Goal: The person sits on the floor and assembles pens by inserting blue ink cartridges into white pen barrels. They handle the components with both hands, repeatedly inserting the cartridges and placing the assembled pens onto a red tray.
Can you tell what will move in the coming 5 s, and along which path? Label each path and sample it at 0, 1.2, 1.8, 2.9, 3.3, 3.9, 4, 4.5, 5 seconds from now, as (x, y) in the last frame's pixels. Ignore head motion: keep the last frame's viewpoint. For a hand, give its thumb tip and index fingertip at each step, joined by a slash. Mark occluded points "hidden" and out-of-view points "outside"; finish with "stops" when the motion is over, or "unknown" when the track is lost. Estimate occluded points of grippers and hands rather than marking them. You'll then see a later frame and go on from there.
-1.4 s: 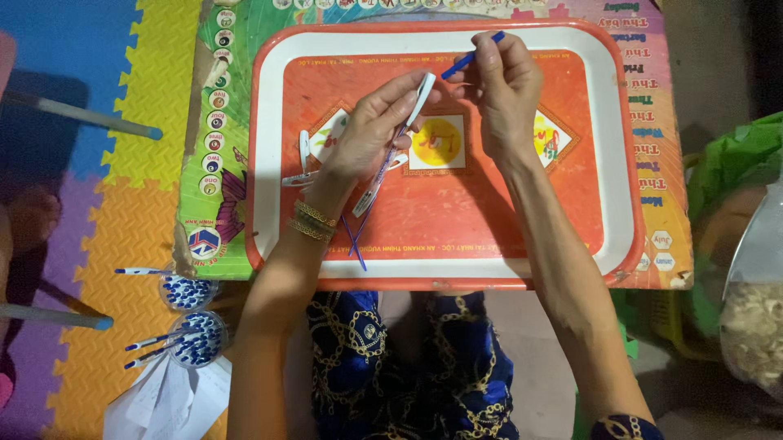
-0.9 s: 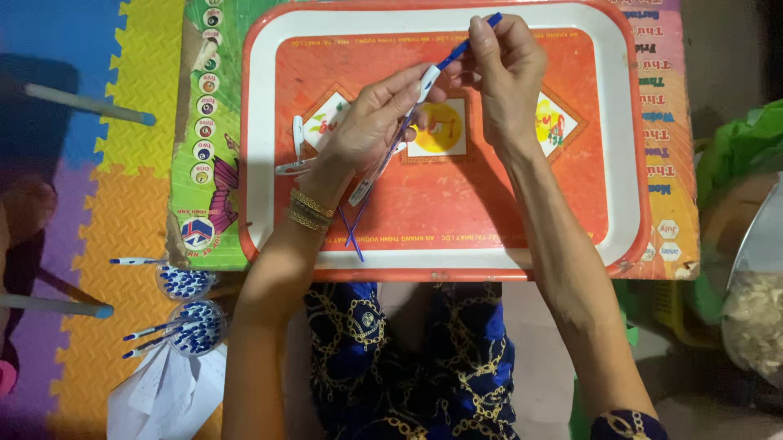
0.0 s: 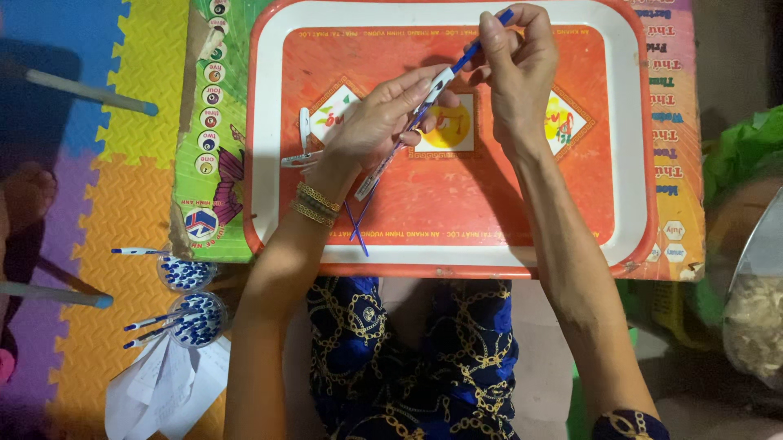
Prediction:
white and clear pen with blue refill: (421, 110) (424, 109) (422, 101) (423, 95) (421, 88) (431, 85) (431, 86) (410, 77) (420, 81)
short blue pen piece: (477, 44) (473, 49) (466, 55) (471, 55) (471, 54) (471, 56) (472, 57) (456, 55) (467, 57)
left hand: (430, 85)/(453, 68) (441, 108)/(457, 79) (439, 106)/(454, 80) (443, 99)/(452, 67) (446, 95)/(454, 68) (444, 90)/(450, 65) (444, 90)/(449, 62) (431, 80)/(434, 55) (430, 80)/(446, 59)
right hand: (485, 18)/(498, 27) (477, 24)/(485, 15) (472, 29)/(479, 36) (501, 31)/(499, 37) (498, 27)/(499, 49) (507, 35)/(501, 44) (505, 31)/(497, 50) (495, 38)/(497, 43) (498, 27)/(489, 55)

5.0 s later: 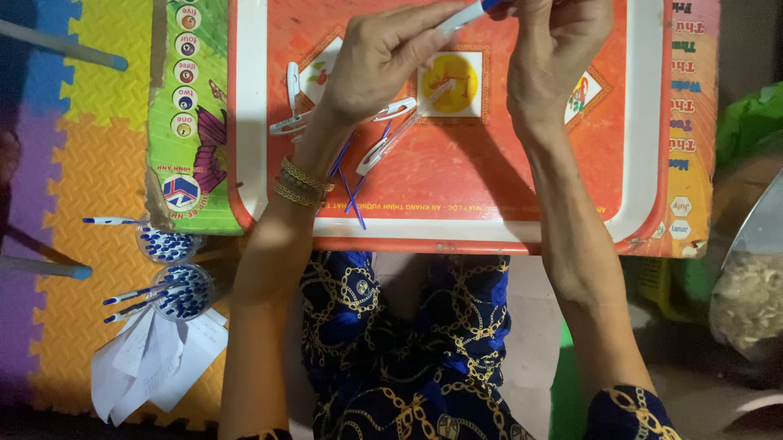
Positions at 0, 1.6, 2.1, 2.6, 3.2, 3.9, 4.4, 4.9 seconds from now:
white and clear pen with blue refill: (434, 32) (429, 61) (430, 62) (446, 44) (449, 58) (451, 61) (451, 55) (455, 52)
short blue pen piece: (492, 4) (481, 9) (486, 1) outside outside outside outside outside
left hand: (445, 32)/(464, 7) (441, 32)/(464, 37) (440, 40)/(462, 28) (450, 43)/(466, 16) (451, 42)/(477, 42) (458, 38)/(487, 44) (460, 41)/(481, 29) (472, 56)/(489, 27)
right hand: outside/(516, 2) outside/(496, 13) unknown

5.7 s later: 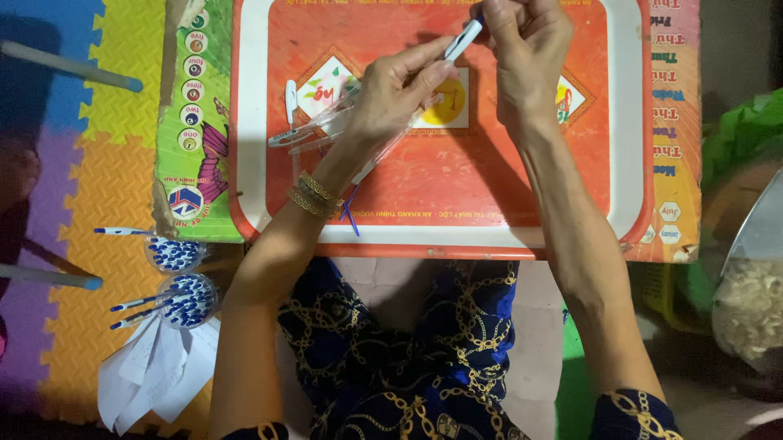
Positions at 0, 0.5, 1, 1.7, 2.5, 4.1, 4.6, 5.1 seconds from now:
white and clear pen with blue refill: (440, 65) (435, 59) (428, 60) (415, 84) (421, 91) (424, 92) (384, 96) (229, 194)
short blue pen piece: (478, 16) (479, 15) (468, 20) (461, 36) (463, 33) (464, 38) hidden hidden
left hand: (447, 65)/(455, 35) (447, 64)/(455, 30) (431, 54)/(444, 31) (437, 61)/(458, 59) (438, 60)/(461, 63) (438, 60)/(461, 54) (411, 38)/(425, 47) unknown
right hand: outside/(490, 11) outside/(485, 1) outside/(470, 11) (463, 5)/(472, 27) (469, 2)/(475, 30) (471, 25)/(462, 50) (490, 20)/(493, 2) (494, 25)/(491, 33)

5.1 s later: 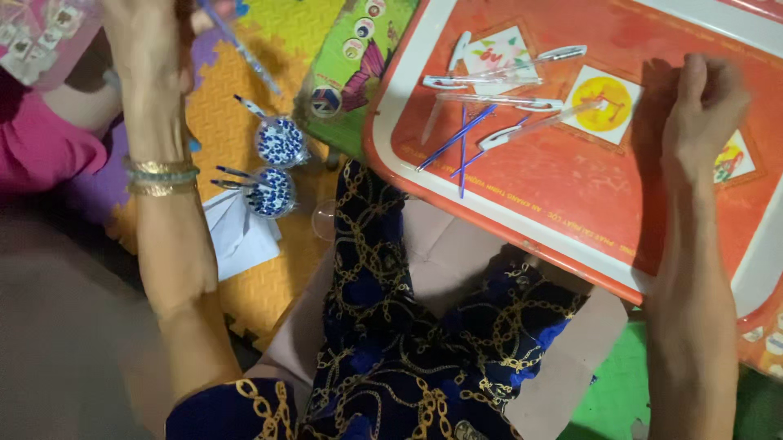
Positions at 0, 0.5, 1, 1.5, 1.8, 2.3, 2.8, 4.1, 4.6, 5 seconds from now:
white and clear pen with blue refill: (368, 108) (239, 130) (274, 139) hidden hidden hidden hidden hidden hidden hidden
clear pen barrel with white cap: (445, 88) (445, 88) (445, 88) (445, 88) (493, 71) hidden hidden hidden hidden hidden
clear pen barrel with white cap: (482, 82) (482, 82) (482, 82) (482, 82) (480, 49) hidden hidden hidden hidden hidden
clear pen barrel with white cap: (540, 123) (540, 123) (540, 123) (531, 131) (564, 126) (653, 106) (660, 112) (677, 111) stops
clear pen barrel with white cap: (500, 101) (500, 101) (500, 101) (500, 101) (528, 105) (632, 54) (636, 59) (644, 61) stops
clear pen barrel with white cap: (527, 65) (527, 65) (527, 65) (527, 65) (545, 69) (558, 85) (560, 78) (592, 48) stops
blue ink cartridge: (456, 137) (456, 137) (456, 137) (456, 137) (486, 142) (544, 146) (543, 126) (667, 66) (661, 80) (657, 81)
blue ink cartridge: (458, 139) (458, 139) (458, 139) (458, 139) (487, 145) (536, 152) stops
blue ink cartridge: (462, 149) (462, 149) (462, 149) (462, 149) (462, 149) (540, 155) stops
blue ink cartridge: (489, 148) (489, 148) (489, 148) (489, 148) (489, 148) (563, 163) stops
right hand: (698, 56)/(686, 64) (680, 67)/(672, 69) (662, 73)/(655, 75) (543, 115)/(533, 95) (561, 129)/(558, 121) (657, 102)/(671, 112) (659, 105)/(668, 108) (774, 38)/(747, 57) (767, 38)/(747, 52) (734, 44)/(724, 59)

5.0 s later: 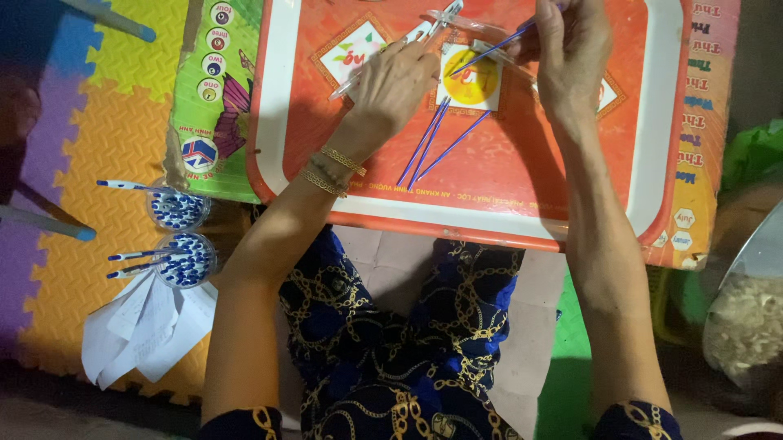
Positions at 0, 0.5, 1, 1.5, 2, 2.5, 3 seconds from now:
left hand: (435, 80)/(425, 76) (440, 69)/(434, 70) (440, 61)/(436, 62) (439, 62)/(436, 61) (442, 61)/(438, 61) (445, 56)/(452, 43) (444, 66)/(455, 53)
right hand: outside/(544, 13) outside/(548, 17) outside/(555, 3) outside/(560, 3) outside/(552, 9) outside/(552, 6) outside/(561, 9)

